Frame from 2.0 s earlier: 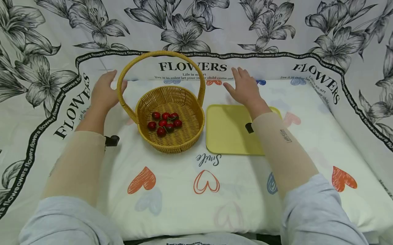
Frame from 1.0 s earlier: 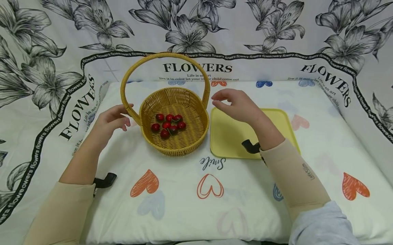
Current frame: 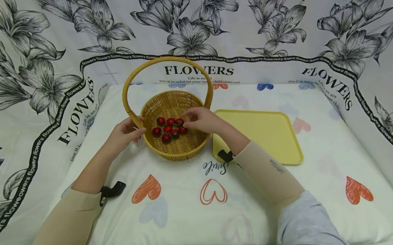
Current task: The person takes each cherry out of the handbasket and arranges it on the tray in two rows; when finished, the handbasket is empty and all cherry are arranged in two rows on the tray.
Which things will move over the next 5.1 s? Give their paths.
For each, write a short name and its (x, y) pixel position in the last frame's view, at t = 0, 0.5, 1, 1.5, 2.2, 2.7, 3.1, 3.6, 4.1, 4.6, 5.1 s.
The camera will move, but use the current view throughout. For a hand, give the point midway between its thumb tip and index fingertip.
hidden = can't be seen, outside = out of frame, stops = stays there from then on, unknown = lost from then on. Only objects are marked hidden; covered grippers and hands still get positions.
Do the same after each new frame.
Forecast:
red cherry: (183, 130) (182, 129) (181, 128) (181, 118) (196, 116) (210, 117) (219, 112) (218, 113) stops
right hand: (178, 121) (177, 128) (177, 129) (176, 120) (192, 119) (206, 120) (216, 116) (214, 114) (214, 114) (212, 106) (200, 114)

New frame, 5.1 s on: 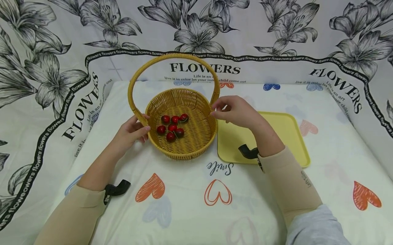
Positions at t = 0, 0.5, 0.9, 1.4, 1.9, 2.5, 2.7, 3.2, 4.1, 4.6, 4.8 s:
dark red cherry: (179, 133) (179, 133) (179, 133) (179, 131) (179, 124) (193, 116) (204, 115) (232, 107) (237, 113) stops
right hand: (207, 113) (183, 124) (172, 128) (173, 134) (172, 126) (187, 118) (199, 118) (227, 110) (232, 115) (232, 115) (231, 111)

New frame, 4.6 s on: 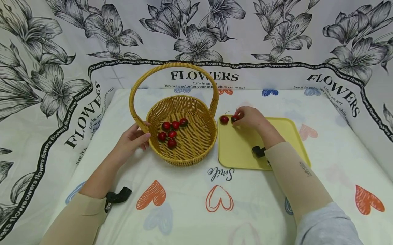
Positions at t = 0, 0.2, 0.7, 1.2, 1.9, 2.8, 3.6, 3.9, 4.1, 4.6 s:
red cherry: (184, 122) (184, 122) (184, 122) (184, 122) (184, 122) (183, 125) (184, 119) (189, 119) (193, 123) (209, 127)
right hand: (231, 120) (231, 116) (220, 115) (198, 124) (180, 120) (178, 126) (178, 119) (183, 121) (187, 125) (203, 131)

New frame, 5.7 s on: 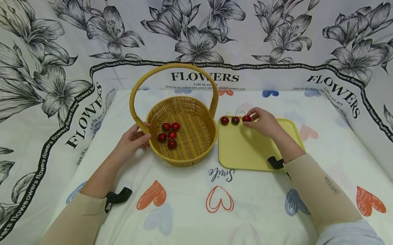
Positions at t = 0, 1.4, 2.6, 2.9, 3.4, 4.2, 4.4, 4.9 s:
right hand: (242, 120) (244, 111) (200, 123) (187, 127) (167, 139) (166, 146) (166, 146) (164, 140)

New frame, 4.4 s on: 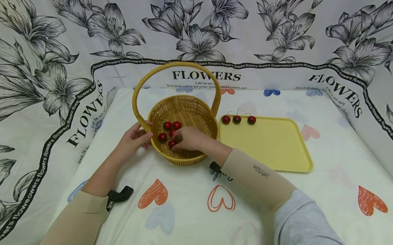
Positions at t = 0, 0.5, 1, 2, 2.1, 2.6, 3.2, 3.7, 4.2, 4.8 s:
red cherry: (173, 144) (172, 136) (185, 124) (228, 116) (233, 115) (263, 111) (268, 117) (266, 120) stops
right hand: (167, 145) (166, 139) (179, 126) (224, 119) (230, 117) (260, 111) (265, 118) (264, 122) (265, 112) (240, 105)

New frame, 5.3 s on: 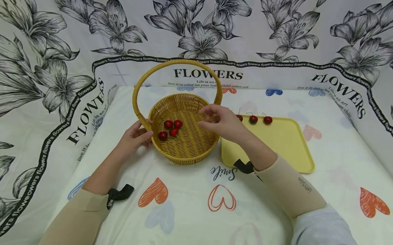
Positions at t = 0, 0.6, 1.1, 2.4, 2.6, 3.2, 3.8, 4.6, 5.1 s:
red cherry: (174, 132) (174, 132) (174, 132) (173, 127) (173, 123) (199, 115) (222, 114) (228, 125) (227, 128)
right hand: (195, 120) (170, 131) (168, 132) (165, 127) (168, 124) (195, 116) (217, 115) (223, 126) (223, 129)

